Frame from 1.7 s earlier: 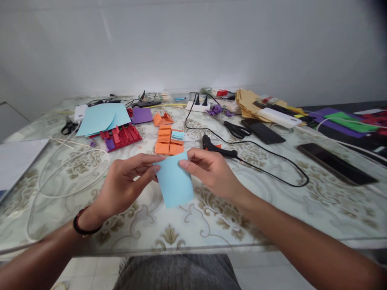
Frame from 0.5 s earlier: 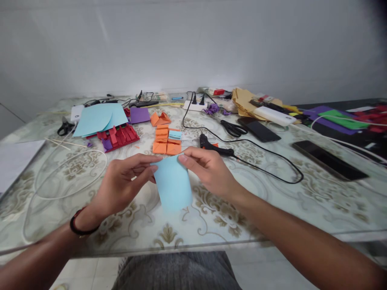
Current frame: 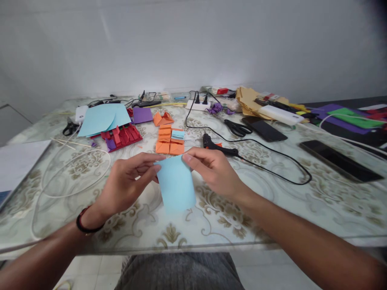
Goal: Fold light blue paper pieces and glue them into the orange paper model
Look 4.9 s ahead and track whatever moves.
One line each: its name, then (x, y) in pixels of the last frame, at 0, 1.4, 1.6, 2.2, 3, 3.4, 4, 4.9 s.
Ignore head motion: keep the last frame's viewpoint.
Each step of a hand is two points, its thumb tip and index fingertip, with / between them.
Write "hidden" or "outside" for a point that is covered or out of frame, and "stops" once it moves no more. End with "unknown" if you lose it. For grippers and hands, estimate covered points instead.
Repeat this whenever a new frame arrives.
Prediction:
light blue paper piece: (176, 184) (166, 181) (166, 180) (168, 176) (170, 171) (168, 167) (169, 166) (169, 175)
left hand: (160, 169)/(164, 159) (156, 163)/(159, 158) (155, 162)/(158, 154) (155, 161)/(162, 160) (160, 171)/(162, 152) (159, 166)/(159, 148) (159, 167)/(160, 146) (161, 165)/(158, 173)
right hand: (181, 157)/(185, 171) (172, 166)/(179, 178) (172, 166)/(181, 178) (172, 169)/(179, 181) (172, 169)/(187, 177) (172, 168)/(182, 178) stops

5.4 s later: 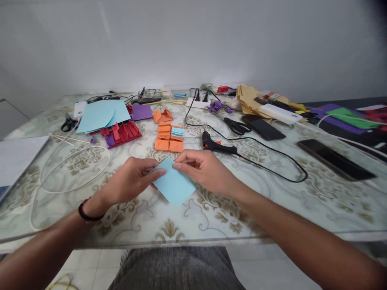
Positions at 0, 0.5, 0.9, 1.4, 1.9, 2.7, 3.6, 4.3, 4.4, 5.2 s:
light blue paper piece: (173, 181) (172, 193) (149, 158) (165, 167) (166, 173) (167, 174) (164, 156) (171, 146) (169, 152) (168, 171)
left hand: (165, 169)/(154, 182) (164, 170)/(163, 175) (138, 140)/(135, 147) (153, 149)/(163, 157) (162, 166)/(150, 179) (164, 166)/(150, 180) (159, 159)/(162, 160) (164, 163)/(164, 166) (164, 169)/(161, 177) (159, 160)/(151, 170)
right hand: (172, 167)/(174, 171) (168, 175)/(170, 181) (181, 157)/(183, 158) (177, 165)/(176, 167) (175, 161)/(185, 173) (175, 162)/(188, 171) (181, 152)/(179, 150) (181, 154)/(185, 130) (178, 158)/(182, 132) (176, 161)/(182, 166)

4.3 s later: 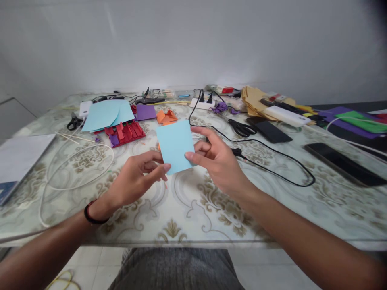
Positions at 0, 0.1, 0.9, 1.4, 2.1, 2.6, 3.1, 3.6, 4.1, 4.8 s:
light blue paper piece: (176, 147) (174, 152) (172, 171) (175, 180) (179, 190) (180, 187) (173, 169) (173, 185) (176, 182) (180, 176)
left hand: (168, 163)/(168, 166) (168, 168)/(165, 177) (164, 160)/(155, 170) (167, 168)/(147, 179) (171, 175)/(152, 185) (174, 176)/(160, 189) (168, 165)/(166, 170) (170, 172)/(174, 171) (168, 172)/(177, 171) (169, 175)/(186, 156)
right hand: (185, 154)/(189, 130) (182, 158)/(187, 133) (180, 162)/(186, 167) (176, 168)/(181, 172) (174, 173)/(177, 178) (177, 168)/(180, 174) (182, 161)/(183, 167) (178, 169)/(179, 173) (180, 161)/(182, 164) (185, 155)/(185, 162)

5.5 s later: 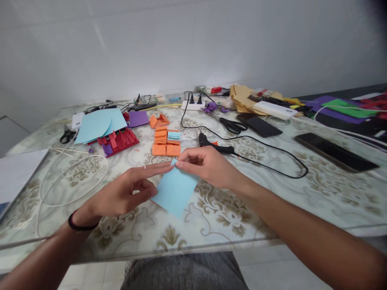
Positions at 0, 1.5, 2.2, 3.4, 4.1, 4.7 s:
light blue paper piece: (175, 189) (169, 160) (164, 153) (164, 156) (166, 157) (169, 163)
left hand: (158, 193)/(177, 166) (158, 174)/(156, 143) (154, 172)/(149, 140) (153, 168)/(149, 140) (156, 174)/(152, 141) (157, 177)/(157, 145)
right hand: (173, 168)/(178, 170) (168, 170)/(171, 172) (171, 167)/(178, 170) (169, 164)/(183, 173) (171, 163)/(185, 170) (177, 157)/(182, 160)

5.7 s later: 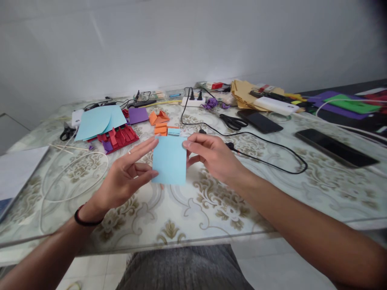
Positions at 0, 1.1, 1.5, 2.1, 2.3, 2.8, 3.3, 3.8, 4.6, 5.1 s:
light blue paper piece: (169, 160) (161, 148) (166, 154) (168, 157) (168, 160) (168, 161) (166, 157) (169, 163) (159, 146) (163, 152)
left hand: (159, 174)/(159, 140) (152, 163)/(147, 132) (156, 169)/(154, 136) (156, 171)/(157, 139) (157, 172)/(159, 140) (157, 173)/(159, 142) (157, 170)/(155, 137) (158, 174)/(160, 142) (150, 161)/(142, 129) (154, 167)/(151, 135)
right hand: (181, 143)/(185, 151) (170, 164)/(178, 167) (171, 181)/(175, 176) (171, 166)/(180, 175) (173, 166)/(182, 169) (180, 149)/(183, 151) (172, 166)/(184, 170) (182, 143)/(183, 155) (172, 166)/(176, 167) (174, 172)/(178, 162)

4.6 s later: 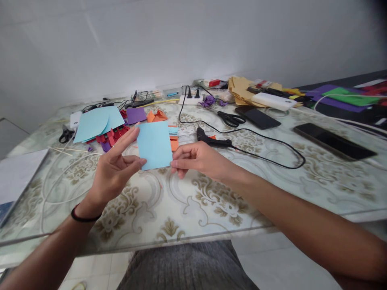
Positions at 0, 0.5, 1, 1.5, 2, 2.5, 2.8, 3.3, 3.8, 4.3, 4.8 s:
light blue paper piece: (155, 145) (160, 152) (159, 146) (159, 146) (159, 179) (162, 188) (153, 179) (156, 183) (168, 176) (169, 184) (157, 178)
left hand: (146, 160)/(138, 130) (151, 166)/(147, 135) (149, 166)/(143, 133) (148, 163)/(141, 132) (159, 174)/(156, 175) (162, 175)/(164, 180) (152, 165)/(151, 171) (160, 173)/(162, 175) (153, 169)/(152, 171) (158, 174)/(158, 176) (150, 168)/(147, 172)
right hand: (169, 165)/(173, 166) (170, 170)/(175, 161) (170, 163)/(175, 163) (171, 158)/(177, 162) (168, 175)/(172, 175) (165, 179)/(167, 177) (175, 164)/(180, 164) (165, 174)/(166, 176) (173, 167)/(175, 168) (167, 176)/(167, 176) (175, 167)/(176, 168)

